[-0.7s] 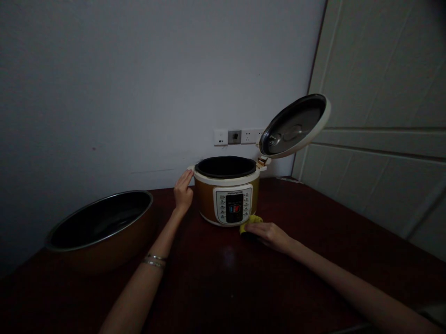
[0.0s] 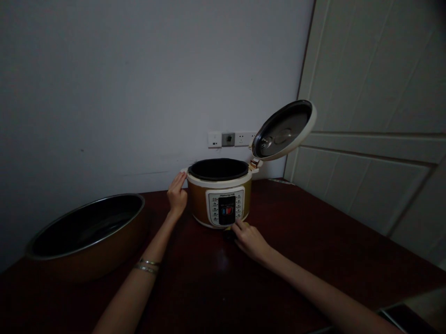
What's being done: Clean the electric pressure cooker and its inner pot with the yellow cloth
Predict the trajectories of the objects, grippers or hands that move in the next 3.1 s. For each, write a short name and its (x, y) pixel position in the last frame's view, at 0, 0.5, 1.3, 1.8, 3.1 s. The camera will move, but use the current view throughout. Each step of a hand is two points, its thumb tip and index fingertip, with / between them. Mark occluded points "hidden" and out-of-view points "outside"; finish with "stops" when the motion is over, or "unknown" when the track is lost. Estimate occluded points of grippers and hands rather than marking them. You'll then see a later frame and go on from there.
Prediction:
yellow cloth with black trim: (231, 233) (194, 225) (262, 218) (246, 194) (221, 227)
left hand: (181, 190)/(188, 173) (178, 190)/(189, 174) (177, 186)/(186, 174) (202, 191)/(197, 201) (212, 201)/(204, 210)
right hand: (238, 236)/(232, 232) (186, 236)/(185, 236) (265, 220)/(260, 216) (253, 202)/(246, 190) (226, 227)/(220, 222)

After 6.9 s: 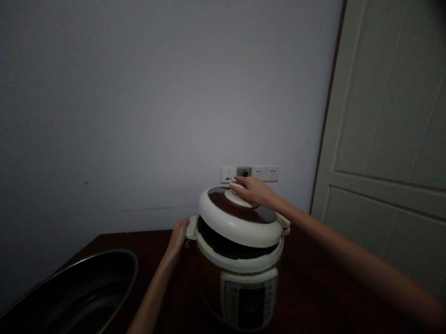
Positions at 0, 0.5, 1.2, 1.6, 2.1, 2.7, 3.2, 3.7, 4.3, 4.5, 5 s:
yellow cloth with black trim: hidden hidden hidden hidden hidden (316, 223) (260, 193) (270, 218) (265, 208) (274, 227) (270, 211)
white and brown pressure cooker lid: (240, 214) (239, 222) (239, 230) stops
left hand: (191, 219)/(195, 229) (192, 220)/(196, 226) (192, 219)/(197, 226) (193, 219)/(197, 223) (192, 218)/(188, 213) (209, 210)/(208, 203) (207, 209)/(205, 204) (207, 211)/(204, 204) (207, 211)/(204, 204) stops
right hand: (231, 186)/(233, 183) (226, 195)/(228, 186) (224, 202)/(227, 192) (245, 215)/(244, 206) unknown

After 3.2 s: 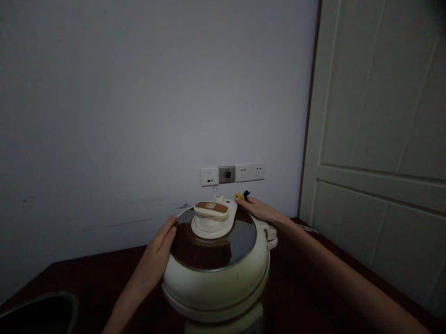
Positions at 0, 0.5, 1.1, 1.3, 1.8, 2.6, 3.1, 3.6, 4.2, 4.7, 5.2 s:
yellow cloth with black trim: (242, 198) (252, 234) (246, 219) (256, 248) (251, 224) (247, 225) (240, 269) (240, 206) (247, 273) (264, 244) (262, 256)
left hand: (174, 228)/(177, 218) (174, 229)/(175, 218) (174, 229)/(176, 218) (174, 229)/(177, 217) (174, 228)/(179, 216) (214, 195)/(216, 198) (221, 215)/(225, 207) stops
right hand: (236, 200)/(237, 211) (247, 246)/(239, 233) (240, 220)/(243, 232) (250, 269)/(241, 250) (245, 229)/(237, 224) (238, 226)/(233, 224) (228, 303)/(221, 254) (236, 202)/(235, 211) (239, 312)/(236, 263) (256, 265)/(264, 231) (259, 277)/(263, 239)

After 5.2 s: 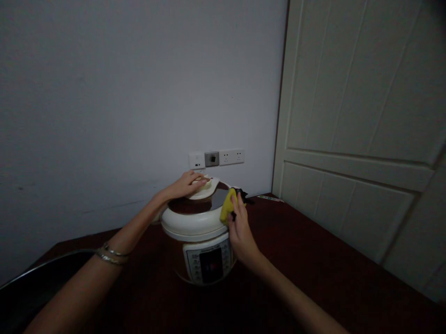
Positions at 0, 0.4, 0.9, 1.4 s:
yellow cloth with black trim: (231, 205) (219, 219) (209, 219) hidden
right hand: (230, 218)/(232, 195) (221, 241)/(216, 212) (212, 238)/(202, 212) unknown

